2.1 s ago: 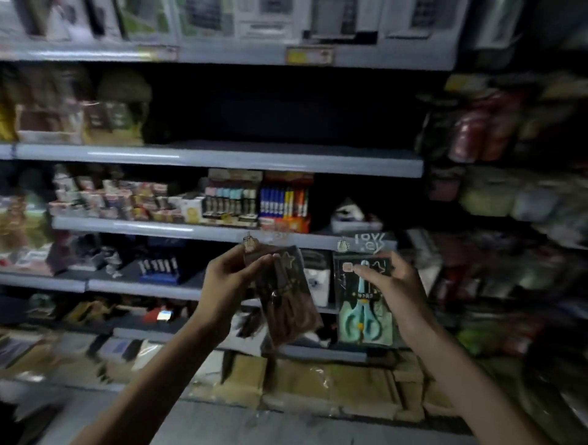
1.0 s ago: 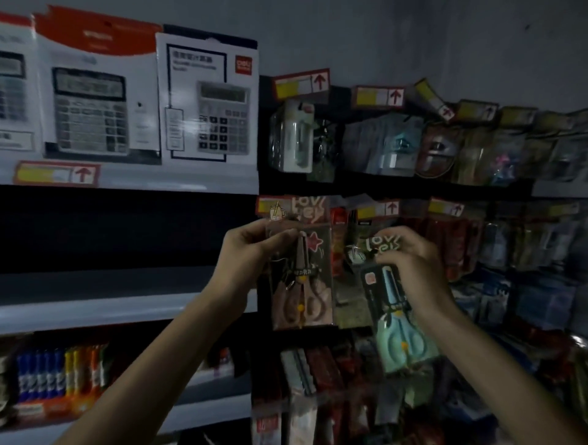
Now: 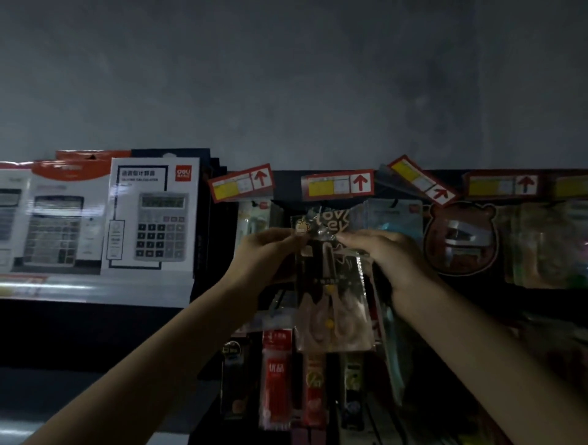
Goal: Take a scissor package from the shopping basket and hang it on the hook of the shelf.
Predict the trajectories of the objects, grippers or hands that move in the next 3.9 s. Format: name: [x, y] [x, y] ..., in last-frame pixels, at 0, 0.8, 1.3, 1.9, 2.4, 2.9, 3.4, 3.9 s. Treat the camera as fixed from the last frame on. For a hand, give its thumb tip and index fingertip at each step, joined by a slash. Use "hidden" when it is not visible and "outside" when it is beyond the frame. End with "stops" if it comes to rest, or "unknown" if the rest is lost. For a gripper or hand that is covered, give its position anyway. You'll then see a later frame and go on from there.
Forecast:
pink scissors package: [331, 283] [339, 265] [329, 246] [324, 247] [323, 250] [321, 243] stops
teal scissors package: [390, 330] [391, 314] [372, 291] [369, 295] [382, 296] [411, 336] [388, 329] [390, 343]
hinged price tag holder: [337, 184] [338, 176] [336, 164] [338, 184] stops
left hand: [304, 235]/[308, 237] [298, 182]/[307, 182] [298, 180]/[304, 158] [293, 202]/[306, 192] [310, 266]/[302, 253] [315, 263]/[308, 266] [313, 267]/[310, 270] [310, 261]/[319, 267]
right hand: [337, 237]/[338, 240] [347, 217]/[346, 228] [342, 202]/[342, 206] [337, 208]/[340, 214] [329, 224]/[335, 233] [325, 270]/[345, 274] [334, 283]/[348, 283] [340, 245]/[346, 267]

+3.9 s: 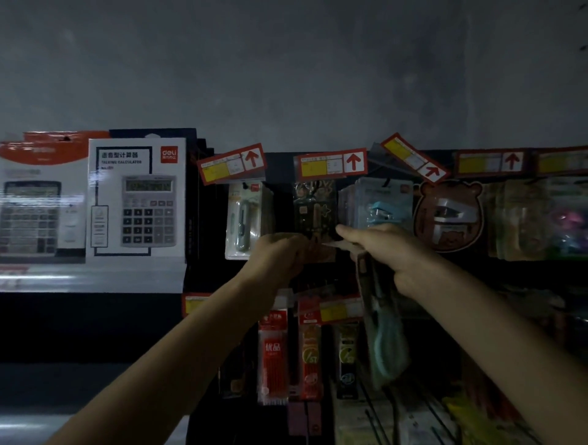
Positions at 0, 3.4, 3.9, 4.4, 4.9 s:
pink scissors package: [315, 220] hidden [303, 225] [296, 220] hidden
teal scissors package: [384, 317] hidden hidden [245, 275] [322, 260]

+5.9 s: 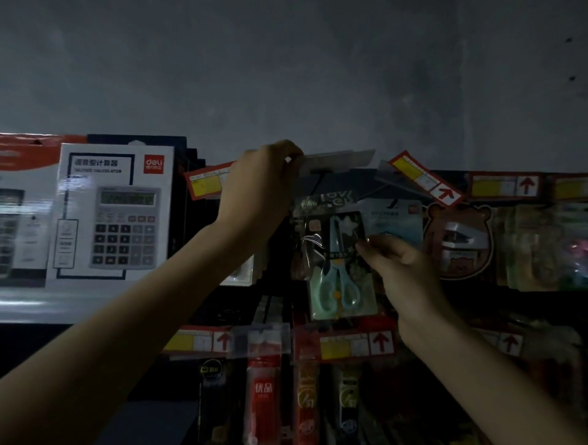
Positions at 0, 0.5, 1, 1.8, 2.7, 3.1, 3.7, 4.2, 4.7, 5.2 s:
teal scissors package: [336, 257] [329, 251] [328, 255] [319, 254] [315, 244] [313, 237] [308, 237] stops
hinged price tag holder: [335, 161] [336, 162] [335, 182] stops
left hand: [295, 155]/[298, 152] [296, 152]/[300, 152] [288, 211]/[290, 202] [301, 289]/[292, 294] [308, 287]/[304, 294] [314, 273]/[305, 257] [298, 282]/[299, 241] [286, 288]/[295, 251] [285, 294]/[296, 259] [295, 292]/[299, 278]
right hand: [362, 240]/[359, 236] [349, 233]/[350, 231] [346, 240]/[343, 243] [325, 285]/[340, 270] [327, 289]/[326, 262] [323, 268]/[320, 241] [295, 247]/[305, 206] [295, 256]/[302, 209] [291, 250]/[299, 213] [302, 260]/[300, 223]

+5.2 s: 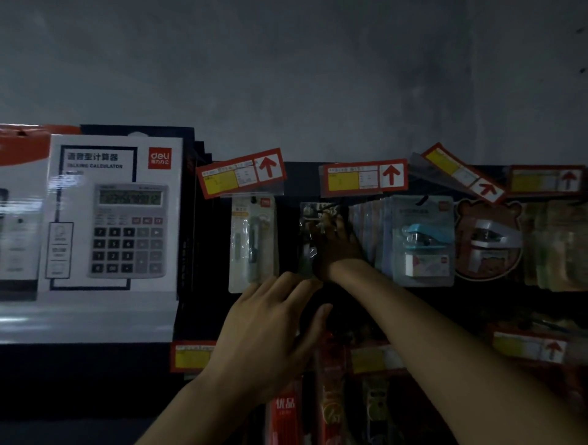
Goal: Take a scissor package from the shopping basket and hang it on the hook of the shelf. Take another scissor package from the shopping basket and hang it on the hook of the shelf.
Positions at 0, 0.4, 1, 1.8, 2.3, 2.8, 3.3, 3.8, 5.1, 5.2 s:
left hand: [329, 302]/[327, 285] [321, 305]/[318, 287] [312, 321]/[310, 299] [306, 321]/[304, 295] [309, 379]/[297, 347] outside unknown
right hand: [316, 261]/[311, 221] [296, 224]/[309, 210] [297, 234]/[310, 209] [313, 279]/[316, 263] [376, 375]/[377, 398] outside unknown

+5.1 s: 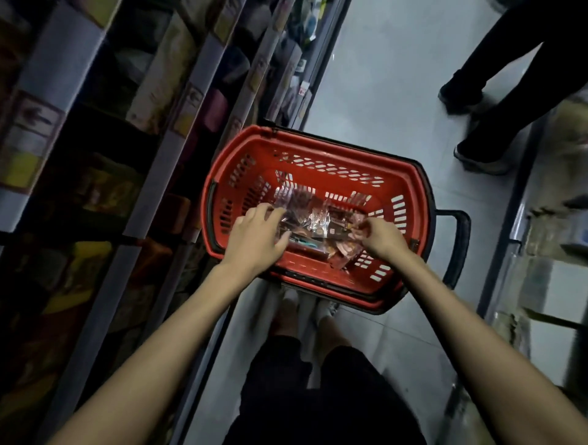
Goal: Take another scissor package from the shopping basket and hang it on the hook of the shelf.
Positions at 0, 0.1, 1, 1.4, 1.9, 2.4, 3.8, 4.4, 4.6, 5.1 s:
pink scissors package: hidden hidden [299, 209] [312, 218] [309, 208] [332, 202] hidden hidden hidden hidden
purple scissors package: [326, 225] [326, 225] [346, 212] [362, 204] [373, 212] [394, 207] hidden hidden hidden hidden
left hand: [288, 232]/[281, 209] [291, 228]/[284, 205] [318, 233]/[325, 207] [323, 228]/[327, 227] [319, 205]/[316, 204] [351, 192]/[357, 188] unknown
right hand: [360, 239]/[359, 228] [360, 245]/[354, 232] [380, 218]/[381, 225] [371, 211]/[379, 214] [371, 221]/[383, 214] [393, 218]/[397, 190] unknown

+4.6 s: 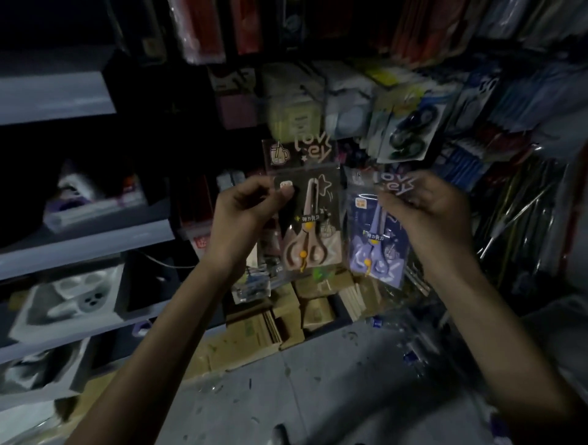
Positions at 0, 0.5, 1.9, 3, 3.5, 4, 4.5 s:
pink scissors package: [308, 207] [393, 130] outside outside outside outside outside
purple scissors package: [379, 229] [477, 148] outside outside outside outside outside
left hand: [284, 192]/[286, 197] [370, 107]/[372, 114] unknown
right hand: [381, 190]/[385, 184] [448, 76]/[443, 97] outside outside outside outside outside

